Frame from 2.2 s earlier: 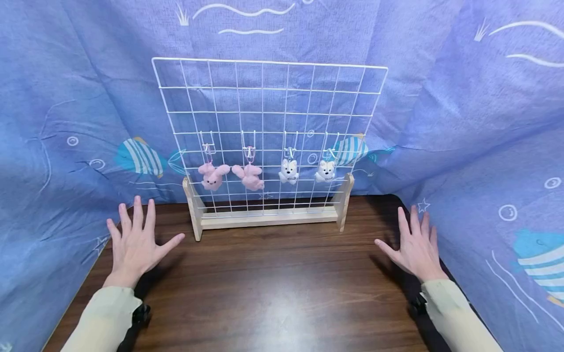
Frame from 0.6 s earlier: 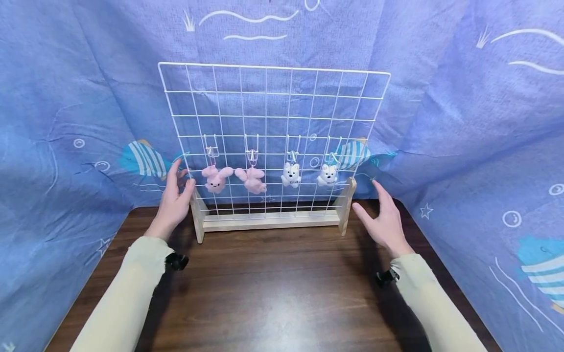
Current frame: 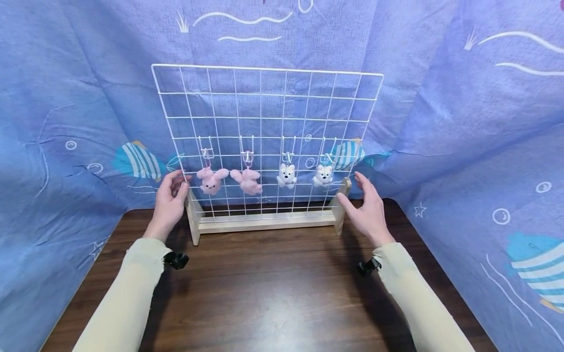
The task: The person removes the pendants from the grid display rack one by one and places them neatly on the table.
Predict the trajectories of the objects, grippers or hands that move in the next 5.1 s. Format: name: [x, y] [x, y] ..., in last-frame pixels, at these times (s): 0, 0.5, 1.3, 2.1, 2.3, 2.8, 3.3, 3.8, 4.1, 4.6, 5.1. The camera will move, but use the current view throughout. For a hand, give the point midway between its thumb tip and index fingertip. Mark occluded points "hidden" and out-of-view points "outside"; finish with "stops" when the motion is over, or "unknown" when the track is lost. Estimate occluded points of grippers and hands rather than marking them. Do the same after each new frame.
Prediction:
white plush bear pendant: [323, 175] [323, 175] [322, 178] [314, 181] [319, 186] [325, 188] [327, 192] [327, 224] [327, 241] [325, 256] [325, 257]
right hand: [349, 183] [339, 179] [328, 166] [323, 166] [323, 167] [329, 169] [331, 173] [328, 204] [324, 224] [321, 240] [321, 243]

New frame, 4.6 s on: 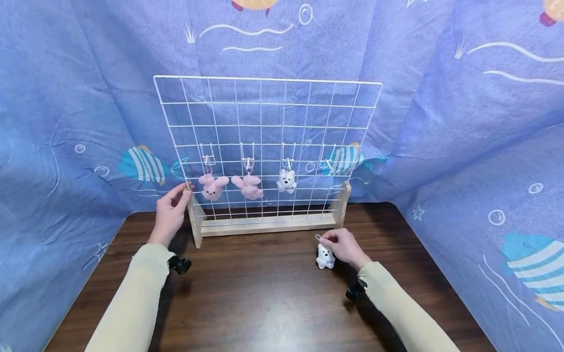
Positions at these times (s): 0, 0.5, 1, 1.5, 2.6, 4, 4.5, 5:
white plush bear pendant: [286, 181] [286, 181] [286, 181] [286, 181] [286, 181] [286, 190] [288, 193] [289, 197]
right hand: [321, 242] [321, 245] [321, 243] [313, 222] [293, 179] [283, 173] [287, 176] [286, 179]

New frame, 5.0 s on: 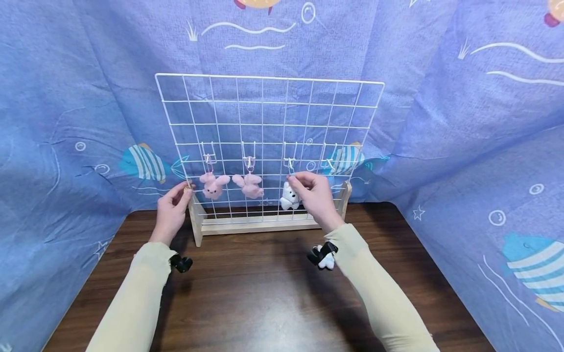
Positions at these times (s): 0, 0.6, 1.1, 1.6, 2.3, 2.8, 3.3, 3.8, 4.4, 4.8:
white plush bear pendant: [290, 197] [289, 220] [287, 242] [288, 253] [287, 259] stops
right hand: [287, 179] [287, 203] [282, 227] [283, 241] [282, 248] [281, 248] [279, 231] [273, 201] [261, 184] [254, 176]

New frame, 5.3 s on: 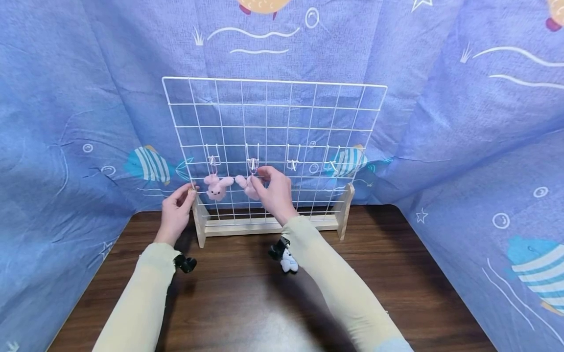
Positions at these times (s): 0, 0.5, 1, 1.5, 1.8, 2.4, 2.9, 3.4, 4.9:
pink plush bunny pendant: [249, 188] [249, 187] [248, 187] [248, 190] [247, 193] [247, 199] [251, 211] [253, 236] [251, 265]
right hand: [253, 173] [251, 172] [249, 173] [250, 177] [250, 180] [252, 184] [252, 190] [250, 212] [248, 249]

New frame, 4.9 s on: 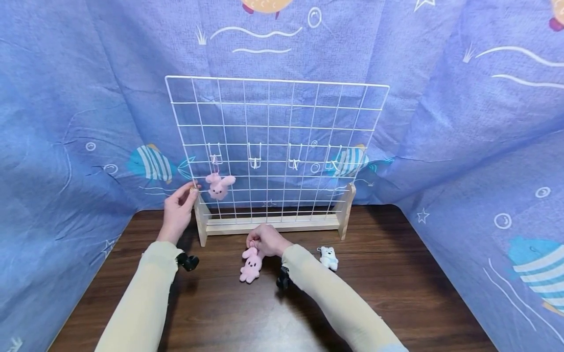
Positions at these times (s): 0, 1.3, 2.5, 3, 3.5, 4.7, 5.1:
pink plush bunny pendant: [219, 187] [219, 187] [219, 187] [219, 187] [215, 186] [205, 203] [208, 217]
right hand: [250, 248] [249, 243] [225, 182] [218, 177] [211, 174] [203, 183] [203, 198]

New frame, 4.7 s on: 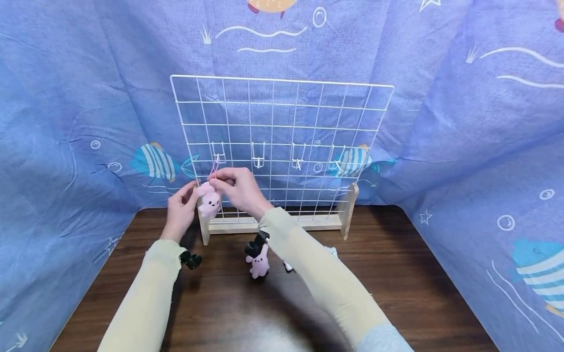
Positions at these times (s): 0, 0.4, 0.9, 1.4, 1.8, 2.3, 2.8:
pink plush bunny pendant: [209, 201] [211, 216] [220, 242] [223, 258] [221, 264] [218, 266] [214, 264]
right hand: [207, 182] [207, 197] [215, 223] [220, 242] [219, 249] stops

